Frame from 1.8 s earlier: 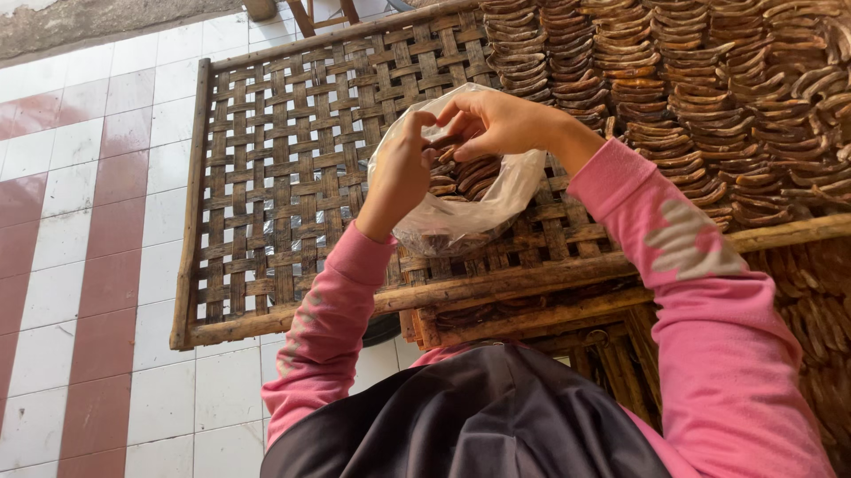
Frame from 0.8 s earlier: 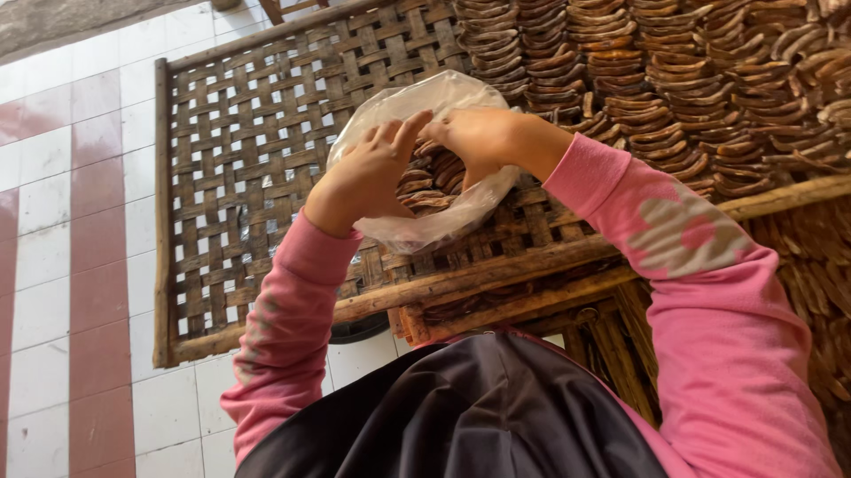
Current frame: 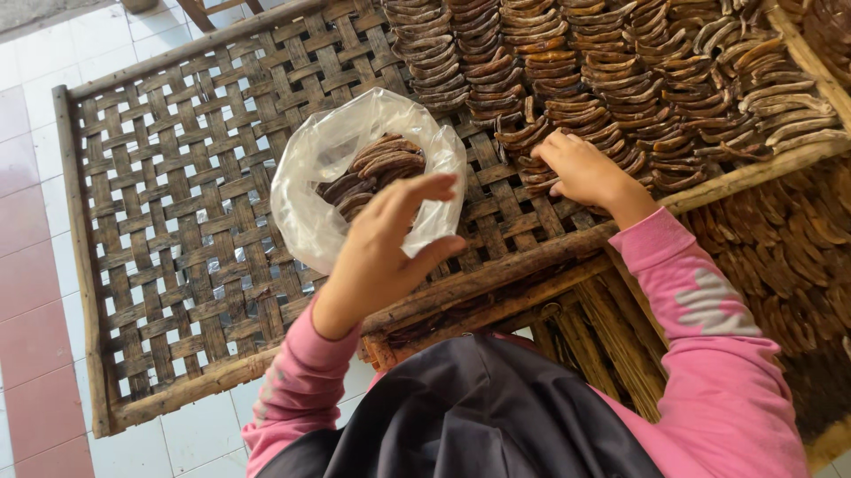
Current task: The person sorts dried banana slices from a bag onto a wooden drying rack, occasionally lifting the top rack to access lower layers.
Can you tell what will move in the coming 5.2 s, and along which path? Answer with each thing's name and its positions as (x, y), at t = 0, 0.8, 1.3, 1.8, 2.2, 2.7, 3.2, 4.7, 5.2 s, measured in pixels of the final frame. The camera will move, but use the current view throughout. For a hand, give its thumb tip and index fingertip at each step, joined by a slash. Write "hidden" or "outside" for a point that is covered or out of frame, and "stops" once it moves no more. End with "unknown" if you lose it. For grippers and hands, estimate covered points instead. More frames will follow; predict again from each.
bunch of dried banana slices: (548, 173) (541, 167) (365, 109) (321, 104) (365, 147) (343, 164) (328, 146) (342, 167) (344, 168)
left hand: (465, 242)/(451, 175) (369, 195)/(334, 136) (394, 137)/(367, 66) (344, 127)/(315, 78) (380, 168)/(370, 133) (367, 183)/(348, 138) (353, 162)/(327, 125) (352, 190)/(345, 143) (352, 190)/(347, 146)
right hand: (551, 193)/(535, 155) (530, 173)/(531, 156) (388, 89)/(387, 81) (384, 167)/(383, 157) (406, 170)/(411, 168) (375, 161)/(370, 138) (371, 167)/(369, 159) (400, 166)/(398, 157) (416, 173)/(412, 166)

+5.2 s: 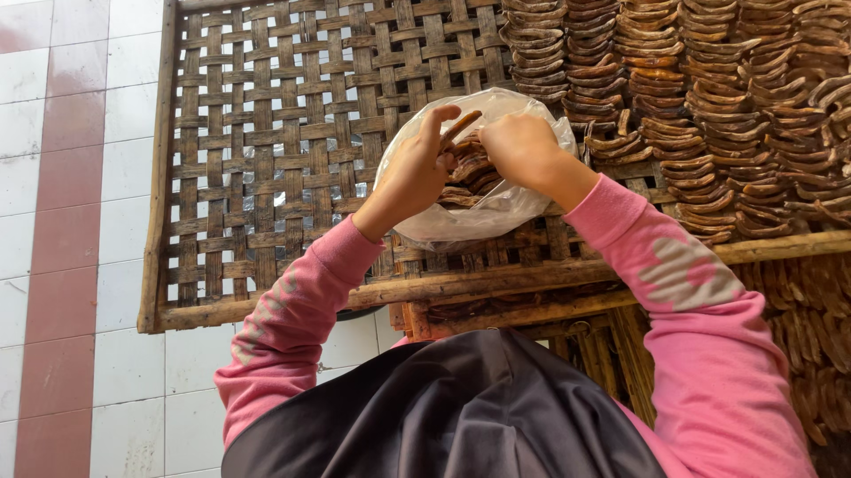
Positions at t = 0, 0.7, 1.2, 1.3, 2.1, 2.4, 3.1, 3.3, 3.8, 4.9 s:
bunch of dried banana slices: (457, 129) (467, 133) (483, 138) (488, 137) hidden hidden hidden hidden hidden hidden
bunch of dried banana slices: (618, 147) (618, 147) (618, 147) (618, 147) (605, 150) (598, 149) (532, 107) (467, 115) (479, 99) (468, 122)
left hand: (444, 156)/(454, 111) (452, 158)/(461, 111) (462, 168)/(467, 160) (466, 178)/(471, 172) (490, 179)/(497, 169) (495, 185)/(497, 166) (533, 147)/(535, 88) (472, 139)/(466, 99) (473, 123)/(473, 92) (460, 125)/(452, 117)
right hand: (501, 157)/(499, 149) (496, 164)/(495, 162) (509, 179)/(508, 154) (522, 188)/(516, 153) (608, 172)/(605, 137) (616, 161)/(608, 151) (531, 132)/(536, 110) (511, 129)/(512, 114) (499, 177)/(496, 173) (485, 142)/(473, 123)

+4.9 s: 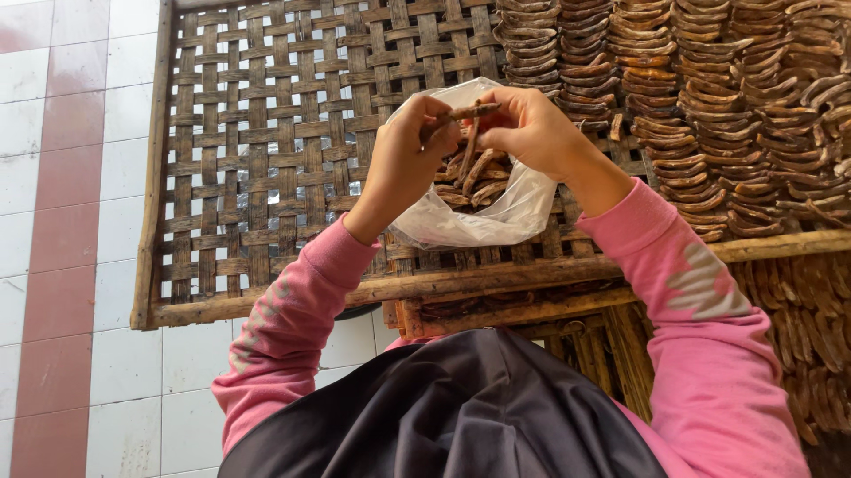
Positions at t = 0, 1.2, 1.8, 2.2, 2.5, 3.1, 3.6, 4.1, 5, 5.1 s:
translucent plastic bag of banana slices: (468, 167) (468, 167) (468, 167) (468, 167) (472, 169) (471, 171) (474, 166) (477, 174) (483, 174) (486, 175)
bunch of dried banana slices: (460, 119) (433, 80) (447, 81) (473, 125) (470, 142) (445, 160) (509, 139) hidden hidden hidden
left hand: (453, 122)/(445, 114) (428, 103)/(442, 97) (433, 106)/(439, 91) (450, 132)/(455, 123) (439, 160)/(444, 152) (410, 184)/(418, 177) (497, 157)/(493, 152) (491, 213)/(489, 206) (526, 205)/(523, 178) (528, 209)/(524, 190)
right hand: (478, 140)/(466, 121) (508, 176)/(508, 177) (469, 168)/(473, 157) (506, 179)/(491, 163) (506, 183)/(502, 171) (532, 188)/(524, 179) (547, 228)/(519, 203) (550, 247)/(542, 239) (560, 237)/(554, 231) (563, 235)/(549, 229)

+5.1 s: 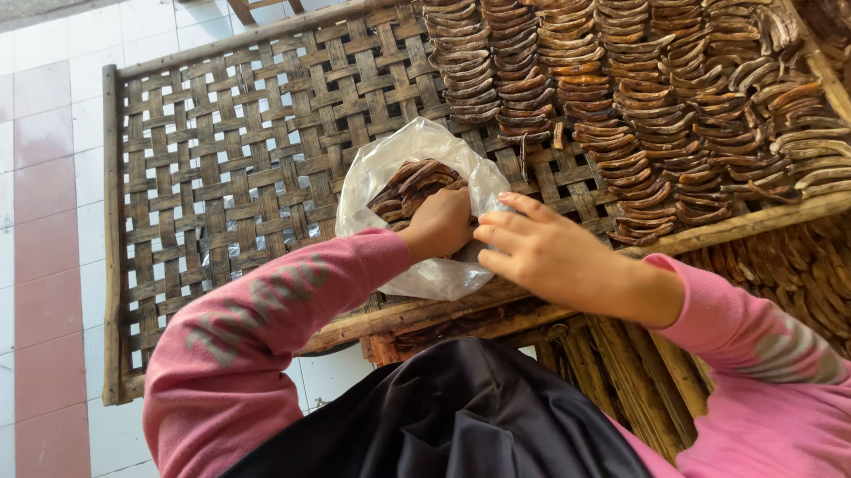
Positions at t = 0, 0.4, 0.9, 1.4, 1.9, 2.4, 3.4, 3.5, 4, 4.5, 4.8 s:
dried banana slice: (557, 135) (558, 134) (559, 133) (478, 147) hidden hidden hidden hidden hidden hidden hidden
bunch of dried banana slices: (527, 130) (527, 130) (527, 130) (527, 130) (527, 130) (527, 130) (527, 130) (510, 127) (518, 126) (435, 128) (397, 129)
left hand: (480, 229)/(476, 210) (471, 231)/(465, 219) (414, 237)/(414, 194) (430, 295)/(441, 270) (423, 302)/(433, 283) (424, 298)/(436, 275) (461, 318)/(459, 271) (460, 314)/(463, 274) (426, 293)/(416, 258) (441, 170)/(436, 115) (407, 158)/(398, 119)
right hand: (502, 260)/(489, 255) (537, 134)/(529, 117) (566, 122)/(576, 104) (501, 164)/(496, 146) (461, 221)/(464, 221) (466, 214)/(470, 215) (518, 151)/(511, 116) (518, 151)/(514, 121) (518, 145)/(512, 124) (437, 145)/(440, 123) (463, 133)/(459, 120)

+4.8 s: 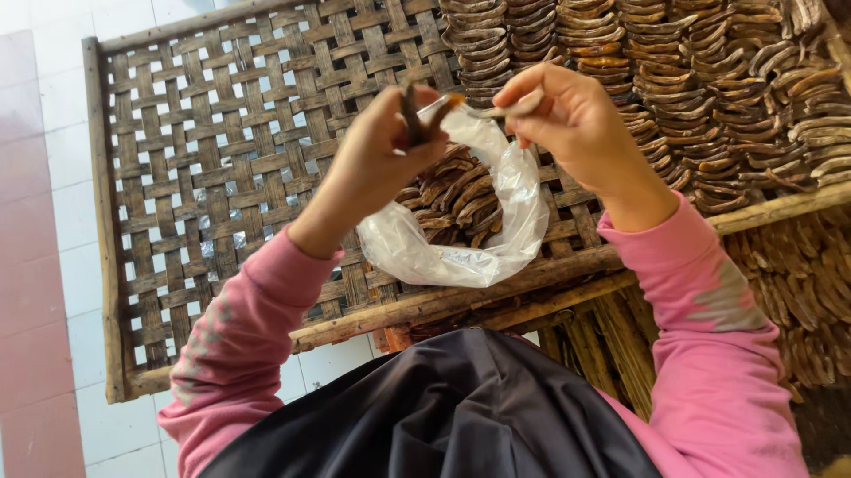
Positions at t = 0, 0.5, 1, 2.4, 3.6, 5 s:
bunch of dried banana slices: (436, 116) (348, 90) (430, 140) (471, 169) hidden hidden
left hand: (441, 146)/(432, 104) (396, 121)/(368, 70) (460, 168)/(453, 135) (487, 184)/(469, 170) (489, 229)/(481, 197) (429, 215)/(418, 166)
right hand: (506, 120)/(501, 106) (469, 206)/(466, 204) (488, 202)/(491, 201) (578, 224)/(571, 194) (574, 165)/(569, 131) (546, 97)/(558, 84)

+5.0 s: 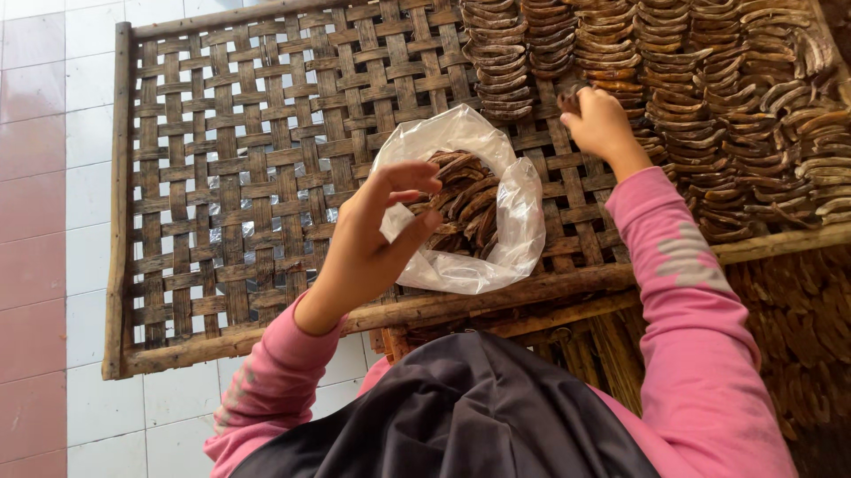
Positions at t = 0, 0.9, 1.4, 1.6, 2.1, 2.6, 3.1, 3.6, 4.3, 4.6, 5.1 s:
bunch of dried banana slices: (572, 98) (417, 173) (414, 271) (308, 292) (300, 274) (337, 193) (387, 165) (361, 159) (392, 289) (401, 266) (417, 161)
left hand: (438, 214)/(431, 167) (444, 181)/(429, 132) (417, 290)/(425, 228) (413, 293)/(412, 269) (393, 284)/(409, 261) (358, 200)/(335, 125) (406, 177)/(378, 98) (420, 176)/(382, 114) (373, 268)/(388, 247) (401, 251)/(418, 215) (452, 170)/(442, 120)
right hand: (559, 115)/(572, 103) (444, 164)/(445, 152) (462, 223)/(454, 217) (477, 238)/(468, 231) (459, 255)/(447, 252) (455, 247)/(446, 247) (445, 159)/(432, 140) (437, 195)/(432, 151) (450, 240)/(450, 228) (439, 242)/(431, 236) (450, 241)/(438, 240)

